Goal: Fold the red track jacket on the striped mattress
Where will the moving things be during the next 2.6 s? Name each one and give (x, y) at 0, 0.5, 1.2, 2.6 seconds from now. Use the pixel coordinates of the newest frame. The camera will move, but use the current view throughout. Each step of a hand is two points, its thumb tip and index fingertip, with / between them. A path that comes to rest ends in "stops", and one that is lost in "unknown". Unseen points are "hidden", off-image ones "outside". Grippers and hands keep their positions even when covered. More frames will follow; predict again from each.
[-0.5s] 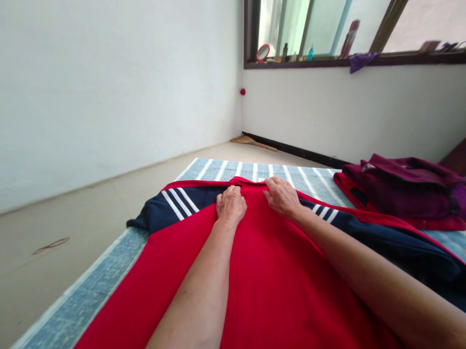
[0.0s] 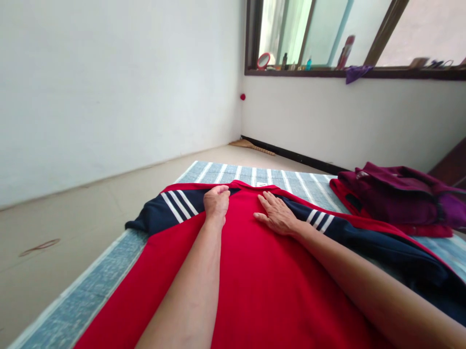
red track jacket with navy sleeves: (246, 269) (240, 269) (238, 266) (257, 276)
left hand: (229, 191)/(230, 186) (218, 187)/(216, 185) (219, 189)/(219, 187) (265, 234)/(265, 217)
right hand: (252, 215)/(258, 196) (238, 225)/(246, 203) (218, 233)/(226, 210) (290, 223)/(292, 222)

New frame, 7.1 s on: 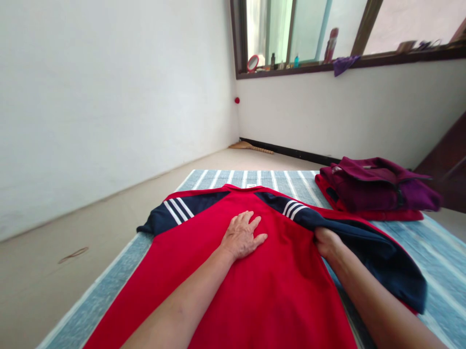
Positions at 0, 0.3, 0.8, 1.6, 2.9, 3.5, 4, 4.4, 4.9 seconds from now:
red track jacket with navy sleeves: (248, 271) (246, 271) (246, 272) (245, 272) (242, 265) (241, 267) (240, 268) (241, 270) (235, 270)
left hand: (266, 236)/(260, 219) (265, 253)/(260, 218) stops
right hand: (300, 213)/(293, 212) (310, 230)/(301, 224) (303, 232)/(294, 227) (315, 231)/(309, 228) (275, 213)/(273, 215) (267, 220)/(265, 223) (261, 215)/(257, 211) (256, 213)/(244, 189) (248, 219)/(255, 222)

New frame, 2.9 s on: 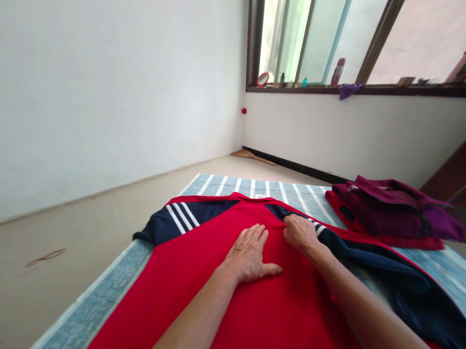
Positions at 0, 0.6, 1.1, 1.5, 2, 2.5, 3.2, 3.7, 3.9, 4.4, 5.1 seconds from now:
right hand: (290, 227)/(287, 230) (283, 234)/(280, 238) (276, 228)/(271, 223) (268, 226)/(256, 198) (263, 231)/(269, 236) (265, 228)/(268, 229) (265, 229)/(266, 225) (267, 230)/(267, 226) (270, 232)/(271, 228) (270, 232)/(271, 228) (265, 228)/(268, 225)

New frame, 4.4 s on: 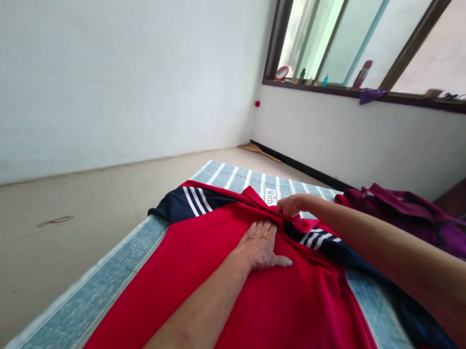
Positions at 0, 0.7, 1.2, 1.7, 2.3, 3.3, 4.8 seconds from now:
right hand: (278, 225)/(278, 222) (274, 221)/(277, 219) (290, 202)/(285, 203) (300, 222)/(301, 225) (308, 214)/(308, 218) (316, 231)/(315, 232) (309, 236)/(306, 237)

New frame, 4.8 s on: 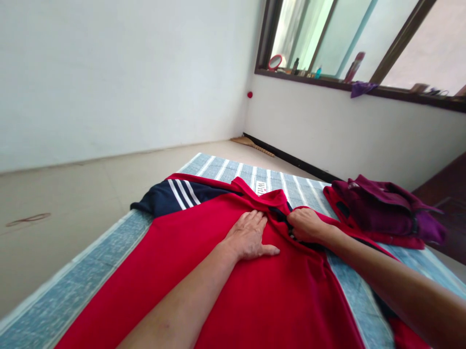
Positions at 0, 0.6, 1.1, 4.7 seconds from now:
red track jacket with navy sleeves: (246, 273) (245, 275) (245, 274) (250, 262)
right hand: (296, 227)/(294, 228) (307, 217)/(305, 220) (305, 204)/(302, 202) (274, 229)/(271, 235)

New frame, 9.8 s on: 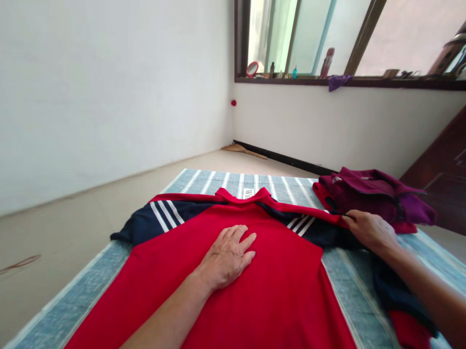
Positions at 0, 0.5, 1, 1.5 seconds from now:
left hand: (252, 252)/(256, 236) (252, 252)/(256, 236) (254, 254)/(257, 236) (238, 240)/(227, 221)
right hand: (345, 215)/(346, 218) (256, 214)/(253, 205) (253, 226)/(251, 214) (251, 242)/(249, 227)

